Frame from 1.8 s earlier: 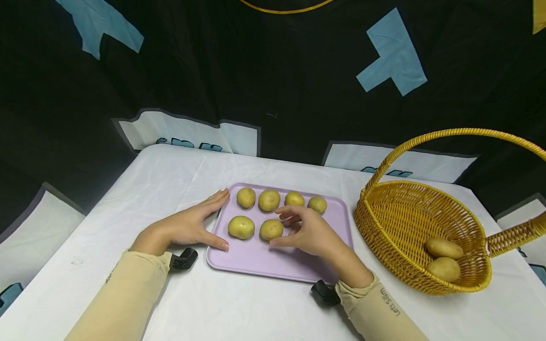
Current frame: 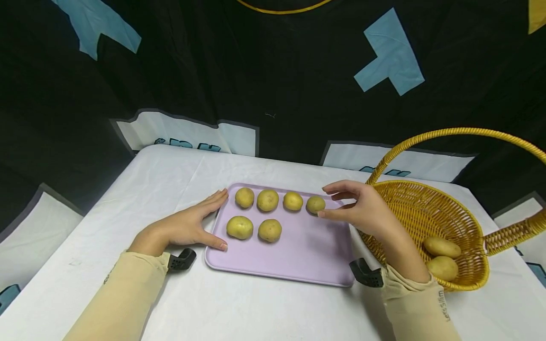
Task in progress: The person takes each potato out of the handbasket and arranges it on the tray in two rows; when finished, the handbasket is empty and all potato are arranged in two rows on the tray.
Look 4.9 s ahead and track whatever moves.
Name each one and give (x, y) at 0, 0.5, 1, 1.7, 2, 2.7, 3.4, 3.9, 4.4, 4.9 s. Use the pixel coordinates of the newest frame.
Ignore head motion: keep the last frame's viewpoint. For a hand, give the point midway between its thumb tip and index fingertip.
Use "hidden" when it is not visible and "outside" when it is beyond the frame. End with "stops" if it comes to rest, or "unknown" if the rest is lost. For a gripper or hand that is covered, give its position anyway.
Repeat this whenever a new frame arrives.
long yellow potato: (443, 268) (443, 268) (443, 268) (443, 268) (443, 268) (443, 268) (436, 263) (429, 259) (425, 257) (425, 249)
right hand: (314, 202) (329, 198) (340, 199) (375, 210) (391, 220) (417, 241) (418, 251) (413, 256) (407, 255) (408, 243)

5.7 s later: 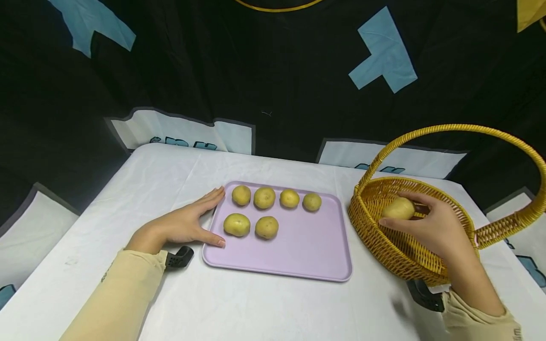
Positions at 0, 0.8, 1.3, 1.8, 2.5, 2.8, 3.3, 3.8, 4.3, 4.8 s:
long yellow potato: (398, 211) (360, 207) (326, 220) (305, 232) (302, 238) (301, 239) (295, 236) (295, 235) stops
right hand: (381, 206) (345, 203) (313, 219) (295, 231) (288, 237) (289, 238) (292, 234) stops

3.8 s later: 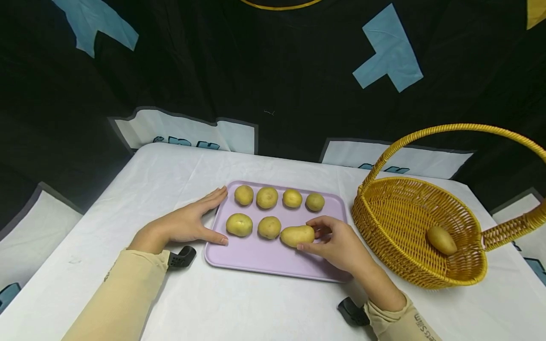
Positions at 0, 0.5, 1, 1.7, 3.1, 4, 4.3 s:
right hand: (295, 236) (297, 235) (299, 234) (312, 225) (382, 202) (405, 213) (408, 218)

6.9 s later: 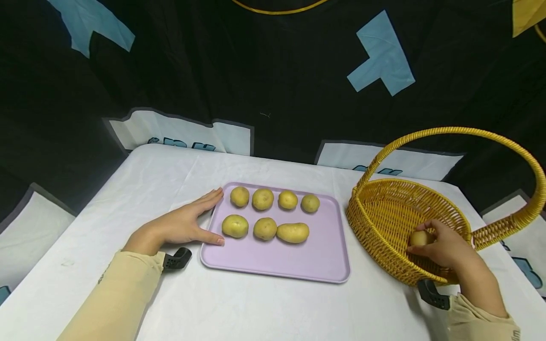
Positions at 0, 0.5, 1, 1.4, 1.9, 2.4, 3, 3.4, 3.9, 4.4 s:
oval yellow-brown potato: (420, 240) (418, 237) (412, 231) (405, 226) (392, 220) (374, 221) (340, 233) (330, 238) (324, 237) (324, 237)
right hand: (404, 237) (404, 233) (396, 228) (388, 224) (375, 217) (359, 220) (328, 234) (319, 237) (313, 236) (312, 237)

